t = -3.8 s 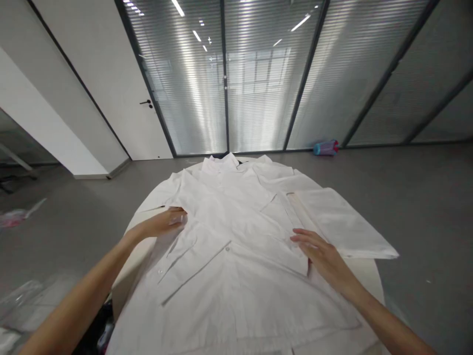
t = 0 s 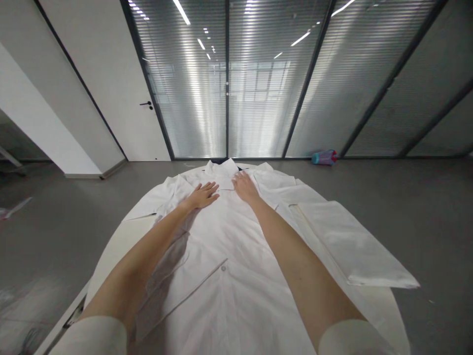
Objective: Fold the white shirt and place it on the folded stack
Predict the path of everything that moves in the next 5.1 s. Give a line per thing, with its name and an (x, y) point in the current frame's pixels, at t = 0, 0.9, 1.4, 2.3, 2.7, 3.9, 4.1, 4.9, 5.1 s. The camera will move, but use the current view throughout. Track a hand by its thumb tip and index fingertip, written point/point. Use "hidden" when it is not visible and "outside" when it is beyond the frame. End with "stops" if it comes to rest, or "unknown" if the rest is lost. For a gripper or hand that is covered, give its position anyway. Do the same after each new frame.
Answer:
white shirt: (228, 258) (233, 248) (230, 254) (205, 267) (204, 276) (205, 269) (204, 269) (203, 262) (206, 268)
left hand: (217, 196)/(219, 188) (337, 345)/(350, 329) (332, 335)/(328, 330) outside outside outside/(279, 316) outside/(280, 308) (149, 193)/(154, 192) (168, 199)/(167, 199)
right hand: (233, 181)/(234, 178) (296, 190)/(292, 192) (285, 189)/(282, 189) (226, 178)/(225, 175) (225, 180)/(222, 178) (208, 180)/(217, 173) (211, 175)/(219, 171) (125, 349)/(118, 348) outside

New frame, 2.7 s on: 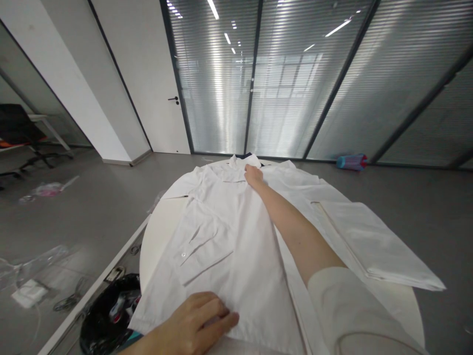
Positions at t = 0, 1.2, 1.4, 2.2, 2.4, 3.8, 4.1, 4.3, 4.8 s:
white shirt: (225, 254) (225, 250) (225, 250) (223, 244) (226, 250) (240, 251) (240, 252) (239, 251) (244, 246)
left hand: (227, 328)/(240, 318) (293, 326)/(298, 289) (294, 321)/(299, 283) (188, 176)/(191, 176) (199, 184)/(198, 185) (237, 176)/(236, 172) (237, 173)/(236, 171) (239, 172)/(239, 172) (255, 194)/(259, 190)
right hand: (249, 174)/(246, 171) (233, 172)/(241, 167) (237, 167)/(243, 164) (176, 287)/(170, 286) (155, 331)/(144, 333) (255, 333)/(252, 341) (257, 343)/(254, 349) (253, 343)/(255, 352) (253, 338)/(245, 327)

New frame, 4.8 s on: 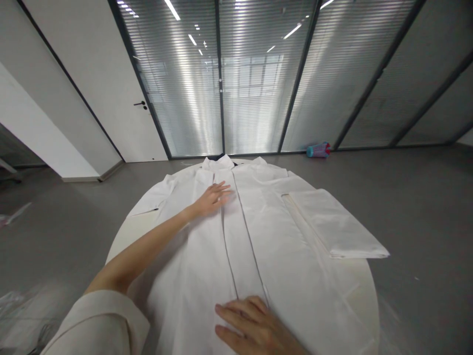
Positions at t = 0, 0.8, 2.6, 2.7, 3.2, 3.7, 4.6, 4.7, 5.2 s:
white shirt: (225, 248) (217, 243) (225, 251) (225, 254) (224, 271) (225, 268) (217, 232) (218, 228) (217, 221)
left hand: (227, 196)/(232, 190) outside/(288, 319) (229, 186)/(231, 185) (235, 200)/(237, 194) (235, 251)/(240, 232) (213, 328)/(236, 307) (185, 242)/(190, 246) (192, 227)/(201, 228) (191, 227)/(196, 230)

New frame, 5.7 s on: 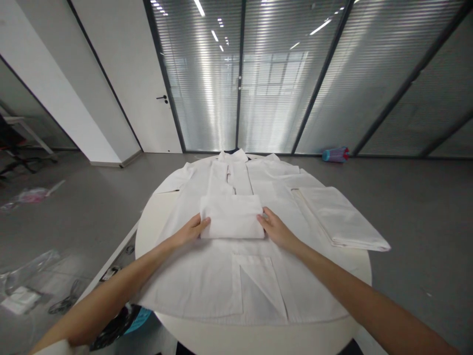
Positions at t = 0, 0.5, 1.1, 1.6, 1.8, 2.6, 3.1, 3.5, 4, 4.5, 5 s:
left hand: (214, 219)/(213, 222) (219, 221)/(214, 213) (226, 218)/(232, 210) (221, 213)/(220, 201) (211, 204)/(208, 198) (238, 225)/(243, 212) (239, 228)/(241, 209) (237, 225)/(238, 207) (243, 204)/(246, 191) (241, 193)/(243, 187) (234, 166)/(231, 166)
right hand: (254, 215)/(254, 217) (255, 219)/(256, 204) (231, 222)/(231, 207) (246, 209)/(246, 200) (253, 207)/(254, 203) (253, 203)/(256, 202) (256, 223)/(254, 216) (239, 237)/(242, 216) (241, 238)/(242, 216) (253, 221)/(250, 210) (252, 222)/(249, 214)

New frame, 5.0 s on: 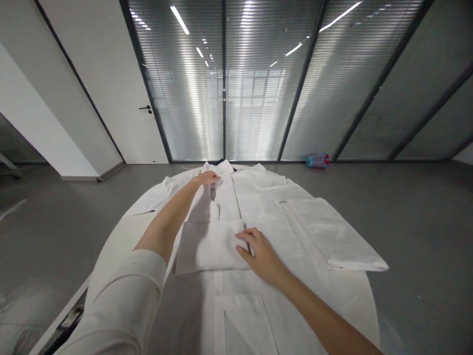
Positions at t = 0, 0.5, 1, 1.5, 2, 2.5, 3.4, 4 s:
white shirt: (217, 227) (216, 225) (216, 234) (216, 233) (216, 234) (217, 235) (215, 235) (214, 237)
left hand: (219, 180)/(216, 179) (220, 176)/(215, 172) (219, 218)/(216, 212) (199, 201)/(194, 197) (201, 210)/(200, 194) (200, 214)/(202, 199) (189, 241)/(189, 232) (183, 271)/(188, 258)
right hand: (238, 247)/(235, 237) (241, 244)/(236, 237) (244, 239)/(238, 239) (234, 199)/(237, 197) (233, 207)/(231, 205) (235, 211)/(234, 208) (239, 228)/(240, 219) (246, 259)/(240, 254)

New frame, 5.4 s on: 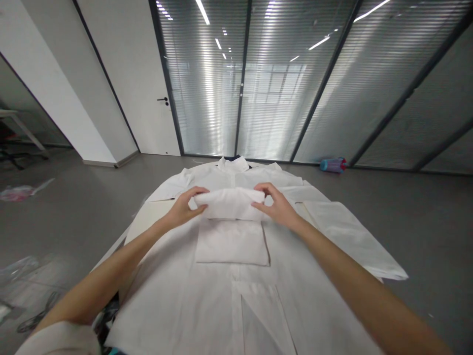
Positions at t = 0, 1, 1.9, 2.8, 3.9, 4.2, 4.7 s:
white shirt: (232, 226) (232, 242) (233, 241) (296, 226) (365, 235) (358, 235) (358, 235)
left hand: (206, 205)/(208, 194) (213, 251)/(226, 227) (212, 227)/(212, 211) (272, 201)/(266, 193) (248, 210)/(246, 210) (237, 222)/(240, 216) (237, 222)/(239, 215)
right hand: (254, 204)/(255, 192) (252, 231)/(242, 218) (242, 225)/(242, 212) (332, 230)/(322, 224) (296, 212)/(296, 203) (260, 234)/(259, 221) (264, 235)/(261, 221)

